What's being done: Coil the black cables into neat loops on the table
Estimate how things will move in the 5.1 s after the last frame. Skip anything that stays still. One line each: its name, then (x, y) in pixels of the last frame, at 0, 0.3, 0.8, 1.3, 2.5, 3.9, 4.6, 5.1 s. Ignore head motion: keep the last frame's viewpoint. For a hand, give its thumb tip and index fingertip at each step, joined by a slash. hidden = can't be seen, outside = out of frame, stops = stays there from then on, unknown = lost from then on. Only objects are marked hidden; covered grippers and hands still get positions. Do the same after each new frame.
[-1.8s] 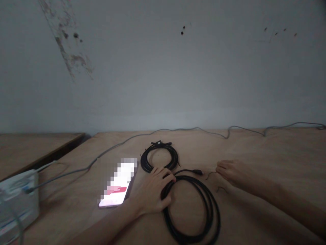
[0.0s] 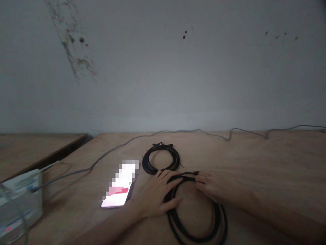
left hand: (181, 202)/(187, 181) (181, 202)/(186, 181) (181, 203)/(186, 182) (181, 202)/(186, 182) (180, 202)/(186, 182) (180, 201)/(186, 183) (180, 201)/(186, 182) (179, 237)/(187, 186)
right hand: (202, 186)/(196, 190) (199, 186)/(195, 191) (202, 186)/(197, 186) (200, 185)/(200, 188) (200, 183)/(198, 181) (201, 184)/(199, 184) (203, 183)/(201, 188) (203, 184)/(201, 187)

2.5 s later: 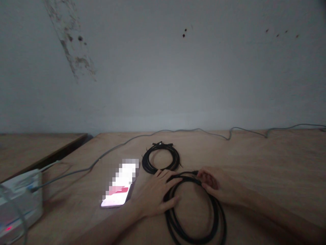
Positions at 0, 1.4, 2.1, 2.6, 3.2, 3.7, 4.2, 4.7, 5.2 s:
loosely coiled black cable: (195, 210) (194, 209) (194, 209) (195, 209) (196, 210) (192, 208) (194, 208) (192, 203) (189, 201)
left hand: (180, 201)/(186, 181) (180, 201)/(185, 182) (180, 200)/(186, 181) (178, 236)/(186, 185) (176, 215)/(183, 188) (174, 191)/(184, 181) (177, 195)/(184, 182) (174, 194)/(179, 180) (176, 198)/(178, 181)
right hand: (200, 182)/(198, 180) (200, 183)/(198, 183) (203, 182)/(201, 187) (202, 183)/(201, 186) (204, 182)/(203, 186) (204, 182)/(201, 185) (204, 181)/(201, 185) (206, 183)/(207, 189) (205, 179)/(203, 182)

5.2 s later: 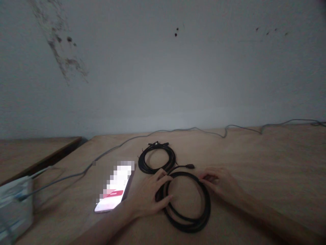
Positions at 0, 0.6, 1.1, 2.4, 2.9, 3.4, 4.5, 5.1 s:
left hand: (171, 198)/(174, 182) (174, 206)/(168, 195) (174, 192)/(171, 180) (170, 188)/(173, 180) (169, 188)/(174, 182) stops
right hand: (200, 178)/(198, 181) (197, 183)/(196, 184) (197, 187)/(195, 190) (201, 190)/(195, 189) (198, 178)/(197, 182) unknown

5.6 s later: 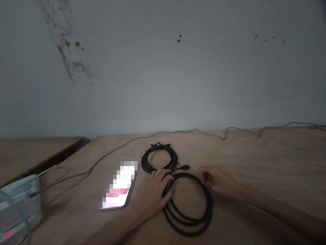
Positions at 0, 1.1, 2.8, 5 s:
right hand: (198, 184)/(195, 179) (199, 180)/(208, 188) (204, 181)/(199, 183) (201, 180)/(204, 186)

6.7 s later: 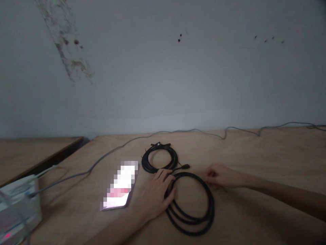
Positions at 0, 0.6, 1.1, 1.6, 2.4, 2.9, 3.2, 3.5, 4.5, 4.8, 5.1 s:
loosely coiled black cable: (190, 203) (190, 204) (189, 203) (190, 203) (190, 204) (189, 202) (188, 201) (188, 201) (195, 200) (197, 205) (198, 205)
thin black twist tie: hidden hidden hidden hidden hidden hidden (207, 176) (207, 177) (202, 173) (197, 174) (192, 173)
left hand: (175, 190)/(177, 183) (175, 189)/(178, 183) (175, 190)/(177, 183) (175, 190)/(177, 183) (175, 189)/(178, 183) (174, 189)/(177, 182) (173, 184)/(175, 180) (173, 181)/(173, 178) (176, 185)/(174, 187) (172, 185)/(175, 185) (166, 203)/(179, 193)
right hand: (205, 182)/(211, 188) (207, 175)/(213, 185) (213, 186)/(205, 187) (212, 182)/(203, 183) (204, 182)/(209, 185) (200, 179)/(207, 184) (211, 176)/(213, 179) (216, 187)/(219, 188) (206, 182)/(211, 185) (206, 184)/(204, 185) (202, 175)/(202, 177)

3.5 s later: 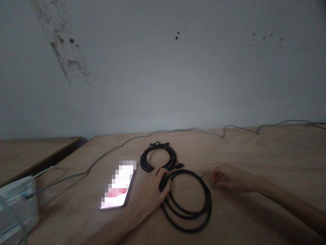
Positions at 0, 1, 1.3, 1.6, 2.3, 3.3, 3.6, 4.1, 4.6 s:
loosely coiled black cable: (185, 200) (192, 199) (194, 204) (196, 205) (183, 200) (190, 205) stops
thin black twist tie: (205, 176) (200, 172) (195, 173) (190, 172) (197, 170) (196, 169) (200, 168) (199, 169) (198, 176)
left hand: (171, 181)/(171, 177) (173, 185)/(172, 187) (169, 185)/(173, 185) (164, 202)/(177, 192) (170, 219)/(169, 206) unknown
right hand: (214, 186)/(217, 187) (204, 181)/(208, 184) (204, 183)/(202, 184) (199, 174)/(200, 176) (201, 168)/(203, 172) (199, 167)/(202, 170) (202, 165)/(205, 168) (201, 168)/(204, 170) (201, 174)/(203, 178)

